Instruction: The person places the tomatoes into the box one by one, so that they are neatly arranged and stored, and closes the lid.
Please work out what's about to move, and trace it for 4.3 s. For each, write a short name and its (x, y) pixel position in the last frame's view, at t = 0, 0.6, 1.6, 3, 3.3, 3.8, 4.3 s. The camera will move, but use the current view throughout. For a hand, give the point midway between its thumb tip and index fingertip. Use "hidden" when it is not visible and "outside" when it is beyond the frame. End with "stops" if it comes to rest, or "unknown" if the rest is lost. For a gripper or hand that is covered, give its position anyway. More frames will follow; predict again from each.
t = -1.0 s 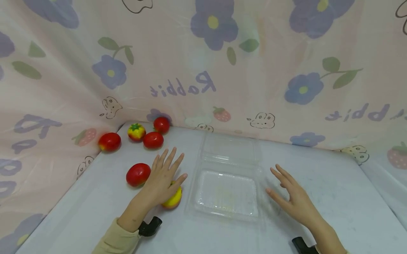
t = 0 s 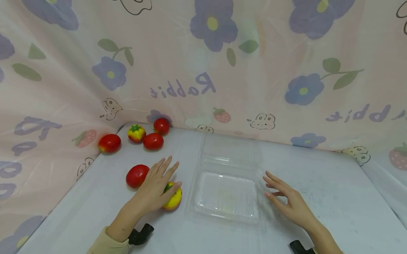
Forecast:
yellow tomato with green stem: (170, 197) (170, 197) (170, 196) (188, 169) (193, 169) (205, 168) (220, 166)
left hand: (180, 176) (178, 186) (176, 197) (194, 170) (201, 172) (214, 172) (229, 171)

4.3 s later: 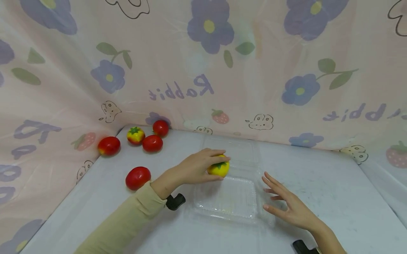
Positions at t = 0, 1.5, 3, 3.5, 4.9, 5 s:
yellow tomato with green stem: (219, 167) (245, 184) (241, 188) (239, 187) (247, 185) (247, 185)
left hand: (228, 171) (255, 189) (254, 193) (245, 191) (240, 174) (237, 171)

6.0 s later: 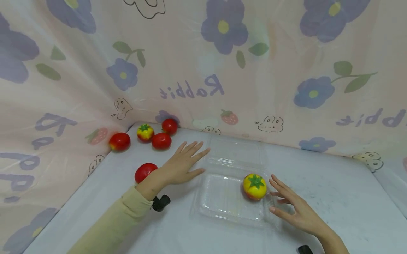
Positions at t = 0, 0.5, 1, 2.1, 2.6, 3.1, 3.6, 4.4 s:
red tomato: (147, 174) (147, 174) (147, 174) (147, 174) (147, 174) (147, 174) (148, 174) (158, 167)
left hand: (209, 161) (196, 161) (182, 166) (156, 173) (152, 175) (150, 175) (151, 175) (160, 169)

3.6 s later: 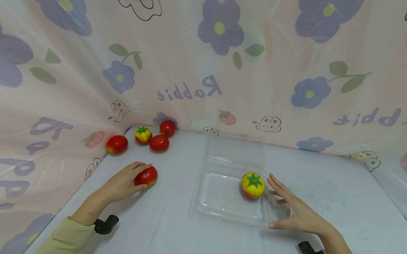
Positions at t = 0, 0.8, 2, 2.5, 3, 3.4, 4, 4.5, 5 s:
red tomato: (146, 176) (155, 169) (171, 160) (177, 159) (187, 157) (195, 156) (208, 159) (216, 162) (222, 167)
left hand: (149, 178) (158, 171) (174, 163) (180, 161) (190, 160) (199, 159) (211, 162) (220, 166) (227, 172)

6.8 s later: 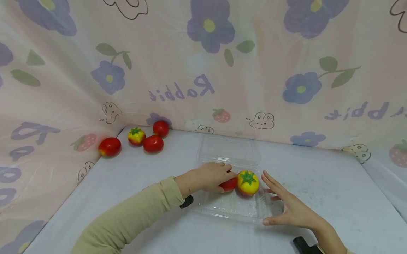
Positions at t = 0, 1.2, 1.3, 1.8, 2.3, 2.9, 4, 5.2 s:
left hand: (233, 186) (219, 174) (217, 173) (211, 168) (204, 161) (192, 152) (177, 144) (162, 142)

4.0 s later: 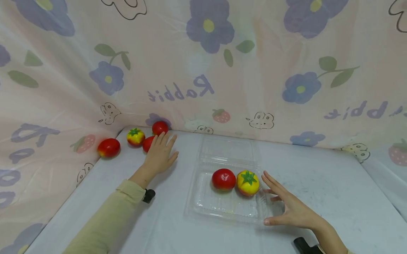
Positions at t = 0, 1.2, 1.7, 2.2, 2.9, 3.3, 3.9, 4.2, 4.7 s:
red tomato: (152, 145) (152, 145) (153, 144) (154, 143) (155, 142) (159, 140) (163, 139) (165, 138) (169, 138)
left hand: (177, 144) (162, 143) (160, 143) (160, 144) (161, 142) (164, 141) (169, 140) (171, 139) (174, 140)

